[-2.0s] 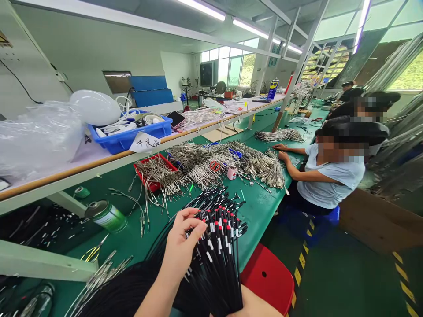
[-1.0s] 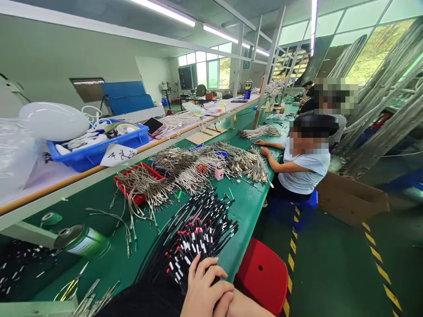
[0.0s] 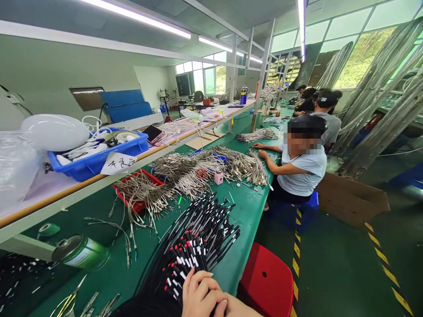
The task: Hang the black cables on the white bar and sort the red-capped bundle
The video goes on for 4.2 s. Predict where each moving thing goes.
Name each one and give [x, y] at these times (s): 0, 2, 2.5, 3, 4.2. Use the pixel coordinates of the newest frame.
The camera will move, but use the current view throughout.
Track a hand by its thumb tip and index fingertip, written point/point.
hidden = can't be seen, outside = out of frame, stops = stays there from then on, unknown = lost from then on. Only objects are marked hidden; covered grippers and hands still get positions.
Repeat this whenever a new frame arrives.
bundle of red-capped black cables: [186, 269] hidden [205, 265] [204, 266] [206, 261]

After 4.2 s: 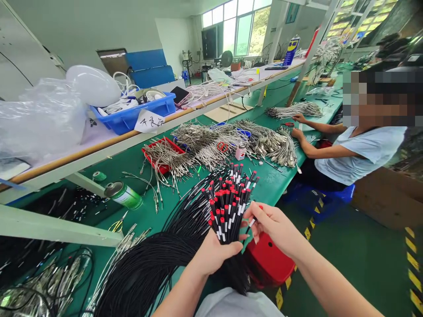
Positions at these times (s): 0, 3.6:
bundle of red-capped black cables: [228, 216] [281, 209]
left hand: [246, 245]/[243, 222] [305, 243]/[295, 231]
right hand: [252, 202]/[248, 219] [311, 205]/[296, 205]

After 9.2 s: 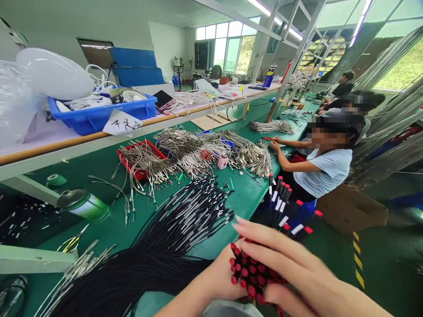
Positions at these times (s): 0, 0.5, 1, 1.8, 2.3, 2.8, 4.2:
bundle of red-capped black cables: [254, 264] [253, 250] [247, 256] [163, 230] [199, 233] [194, 233] [195, 235]
left hand: [272, 283]/[277, 271] [268, 284]/[258, 279] [263, 292]/[256, 273] [182, 223]/[180, 222] [220, 246]/[218, 234] [211, 231]/[210, 225] [217, 241]/[215, 228]
right hand: [272, 282]/[247, 250] [259, 209]/[259, 224] [264, 208]/[263, 223] [314, 215]/[315, 238] [219, 235]/[222, 250] [218, 241]/[214, 242] [208, 228]/[209, 216]

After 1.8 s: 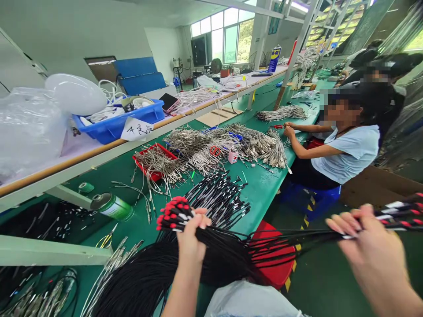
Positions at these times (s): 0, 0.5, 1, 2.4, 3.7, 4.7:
bundle of red-capped black cables: [185, 222] [219, 222] [214, 223] [215, 225] [231, 217] [246, 226]
left hand: [202, 214]/[199, 214] [240, 232]/[237, 222] [230, 220]/[228, 214] [237, 229]/[233, 218] [256, 237]/[248, 231] [282, 267]/[269, 249]
right hand: [337, 198]/[341, 220] [238, 222]/[242, 237] [238, 229]/[234, 230] [226, 217]/[226, 206] [233, 267]/[225, 244] [261, 247]/[260, 245]

